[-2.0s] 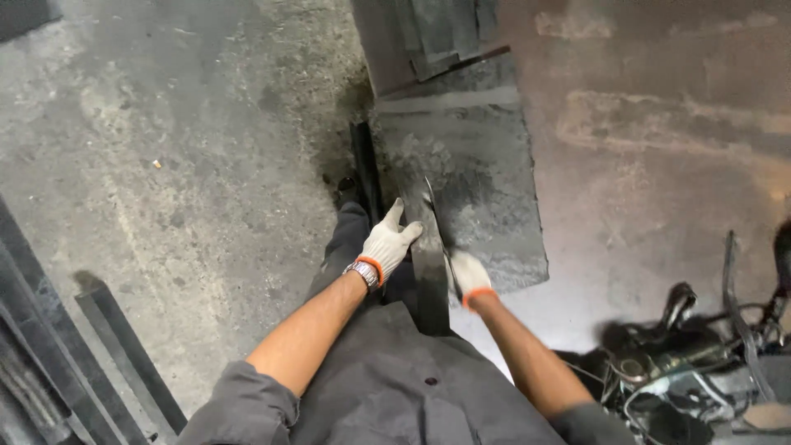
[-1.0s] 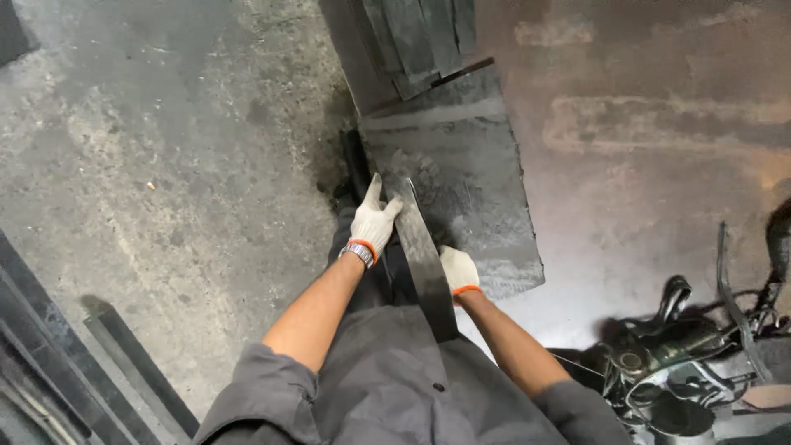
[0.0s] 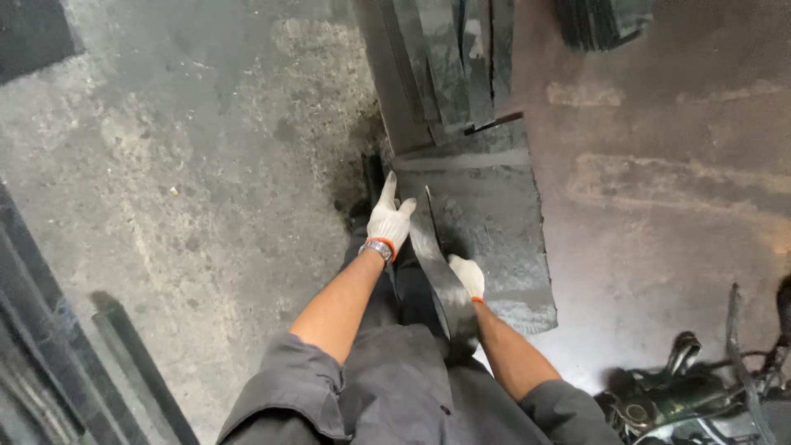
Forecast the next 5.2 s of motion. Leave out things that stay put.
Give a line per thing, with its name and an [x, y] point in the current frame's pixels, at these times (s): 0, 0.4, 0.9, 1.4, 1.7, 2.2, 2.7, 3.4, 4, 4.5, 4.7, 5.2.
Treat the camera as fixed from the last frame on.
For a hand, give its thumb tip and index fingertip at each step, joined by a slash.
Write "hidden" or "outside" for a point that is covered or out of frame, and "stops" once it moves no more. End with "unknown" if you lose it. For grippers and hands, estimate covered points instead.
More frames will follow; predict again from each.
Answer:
large black scissors: [436, 232] [434, 197] [430, 197] [461, 239] [502, 280] [497, 295] [493, 297] [496, 357] [474, 374] [459, 344] [457, 342] [452, 333]
dark rubber sheet: [484, 229] [488, 215] [490, 215] [502, 218] [502, 218] [502, 218] [464, 212] [459, 204] [450, 202] stops
dark rubber strip: [439, 274] [441, 262] [437, 256] [441, 237] [498, 20] outside hidden hidden hidden hidden hidden hidden
left hand: [411, 199]/[389, 169] [418, 203]/[393, 175] [415, 204]/[391, 173] [420, 182]/[422, 169] outside [413, 91]/[415, 89] [448, 257]/[428, 261] [436, 253]/[427, 261] [433, 281]/[413, 282] [430, 293]/[413, 298] [428, 292]/[417, 299] [429, 290]/[421, 301]
right hand: [437, 264]/[446, 266] [431, 236]/[441, 241] [431, 225]/[440, 232] [462, 238]/[468, 245] [506, 296]/[515, 306] [480, 302]/[483, 323] [480, 312]/[480, 327] [482, 368]/[485, 385] [466, 390]/[477, 398] [446, 352]/[458, 367] [445, 350]/[456, 363] [440, 344]/[451, 358]

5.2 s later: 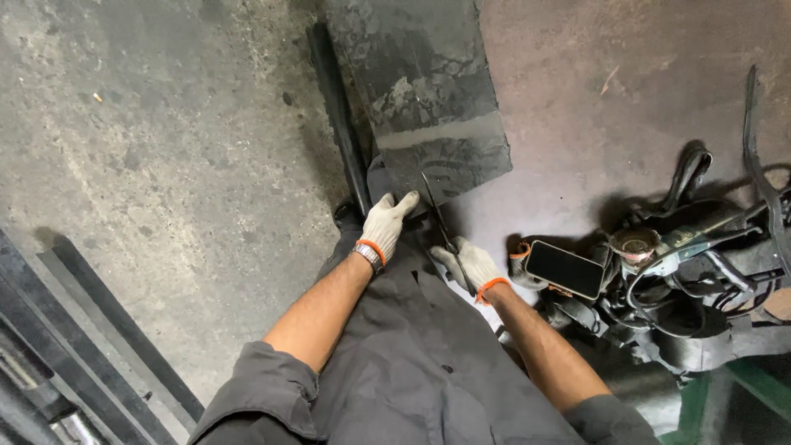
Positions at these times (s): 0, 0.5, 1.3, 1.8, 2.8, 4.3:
large black scissors: [446, 235] [443, 237] [443, 213] [438, 210] [441, 198] [426, 181]
dark rubber sheet: [420, 80] [420, 80] [434, 83] [426, 76] [429, 73] [434, 91]
dark rubber strip: hidden hidden [418, 192] [416, 195] [424, 207] [411, 200]
left hand: [414, 192]/[408, 205] [412, 199]/[380, 169] [428, 209]/[396, 172] [408, 166]/[378, 134] [413, 174]/[379, 143] [394, 139]/[357, 105]
right hand: [434, 249]/[448, 260] [436, 254]/[445, 259] [436, 231]/[446, 241] [435, 232]/[445, 236] [440, 221]/[448, 223] [425, 203]/[437, 206]

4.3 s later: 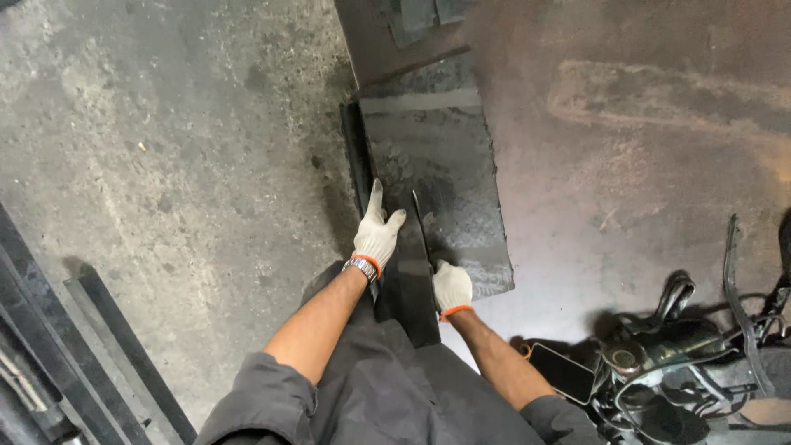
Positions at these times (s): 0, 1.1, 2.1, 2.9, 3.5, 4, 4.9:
large black scissors: [428, 247] [433, 218] [430, 197] [424, 198] [420, 167] [440, 191] [476, 234]
dark rubber sheet: [445, 183] [453, 187] [458, 187] [453, 186] [462, 188] [468, 179] [448, 178]
dark rubber strip: [414, 266] [425, 252] [428, 248] [423, 241] [422, 235] [443, 203] outside
left hand: [404, 210]/[374, 177] [406, 188]/[377, 158] [406, 183]/[377, 157] [389, 156]/[363, 127] [399, 164]/[372, 133] [432, 176]/[428, 158] [425, 208]/[407, 204]
right hand: [425, 268]/[436, 271] [439, 253]/[443, 251] [430, 227]/[439, 229] [430, 229]/[435, 231] [412, 195]/[425, 203] [466, 215]/[465, 230] [464, 245]/[467, 262]

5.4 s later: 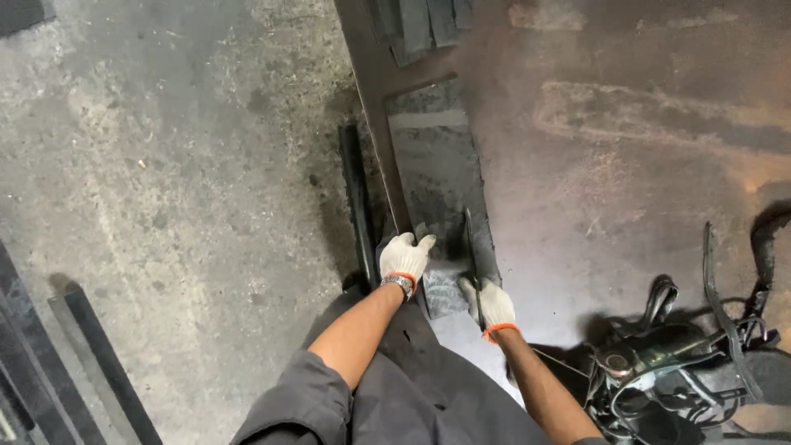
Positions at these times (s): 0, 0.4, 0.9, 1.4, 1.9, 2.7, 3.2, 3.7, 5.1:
large black scissors: [475, 266] [491, 296] [482, 366] [466, 345] [463, 339] [449, 329] [446, 327] [454, 325] [447, 300]
dark rubber sheet: [441, 198] [442, 190] [434, 179] [427, 180] [421, 181] [419, 184] [418, 182] [420, 185] [426, 178]
left hand: [433, 237]/[415, 246] [433, 233]/[415, 243] [426, 244]/[410, 253] [437, 290]/[410, 289] [433, 286]/[408, 292] [429, 289]/[408, 291] [426, 287]/[406, 294] [432, 287]/[417, 290] [422, 256]/[410, 257]
right hand: [463, 279]/[474, 293] [479, 301]/[479, 317] [476, 376]/[487, 382] [455, 351]/[468, 364] [452, 349]/[466, 359] [438, 337]/[453, 335] [441, 339]/[450, 343] [445, 333]/[454, 350] [440, 314]/[447, 329]

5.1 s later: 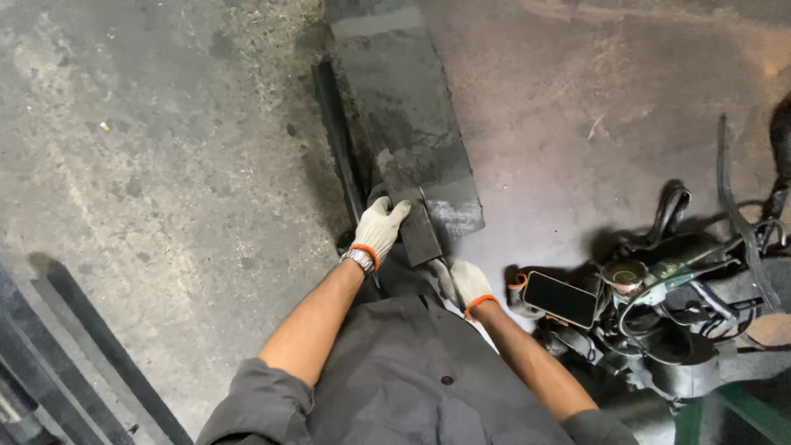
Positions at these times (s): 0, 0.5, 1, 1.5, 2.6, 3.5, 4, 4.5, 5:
large black scissors: [440, 247] [431, 226] [430, 230] [437, 197] [428, 217] [422, 196] [424, 192] [423, 154] [415, 152]
dark rubber sheet: [405, 111] [407, 118] [413, 121] [422, 120] [418, 135] [421, 137] [426, 132] [439, 143] [438, 144]
dark rubber strip: [418, 229] [414, 232] [415, 237] [427, 234] [412, 233] [411, 230] [413, 222] [427, 205] [427, 204]
left hand: [406, 203]/[397, 204] [406, 214]/[387, 223] [399, 195]/[370, 165] [418, 205]/[384, 171] [397, 190]/[364, 154] [382, 154]/[349, 136] [384, 153]/[350, 118] [404, 167]/[367, 133] [383, 128]/[349, 97]
right hand: [433, 263]/[442, 277] [440, 268]/[440, 254] [431, 250]/[439, 254] [441, 226]/[447, 231] [417, 238]/[434, 235] [422, 213]/[433, 216] [426, 207]/[437, 211] [425, 195]/[436, 195] [419, 195]/[426, 194]

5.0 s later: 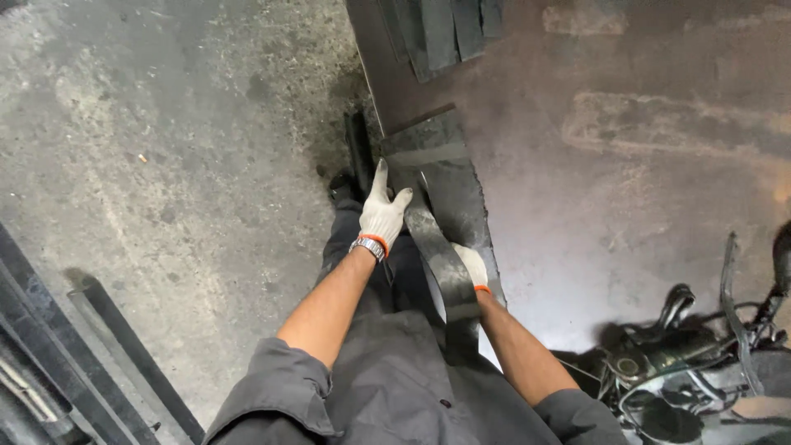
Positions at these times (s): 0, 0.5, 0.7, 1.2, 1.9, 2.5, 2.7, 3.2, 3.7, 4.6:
large black scissors: [434, 213] [435, 211] [430, 198] [425, 199] [428, 209] [425, 186] [423, 182] [488, 227] [492, 271] [462, 342]
dark rubber sheet: [457, 210] [458, 211] [458, 205] [456, 211] [458, 212] [460, 223] [460, 223] [460, 223] [460, 223] [536, 293]
dark rubber strip: [442, 262] [448, 262] [441, 255] [438, 258] [431, 256] [425, 257] [426, 253] [477, 71] outside hidden
left hand: [410, 192]/[382, 161] [409, 196]/[382, 163] [411, 197]/[382, 164] [409, 210]/[381, 181] [406, 206]/[389, 176] [410, 214]/[398, 183] [411, 212]/[408, 192] [468, 72]/[458, 42] outside [439, 324]/[430, 287]
right hand: [434, 252]/[440, 251] [440, 238]/[445, 240] [439, 227]/[446, 230] [432, 229]/[438, 234] [434, 225]/[441, 231] [427, 203]/[435, 209] [423, 203]/[433, 209] [477, 238]/[484, 250] [480, 273]/[480, 289] [449, 341]/[446, 354]

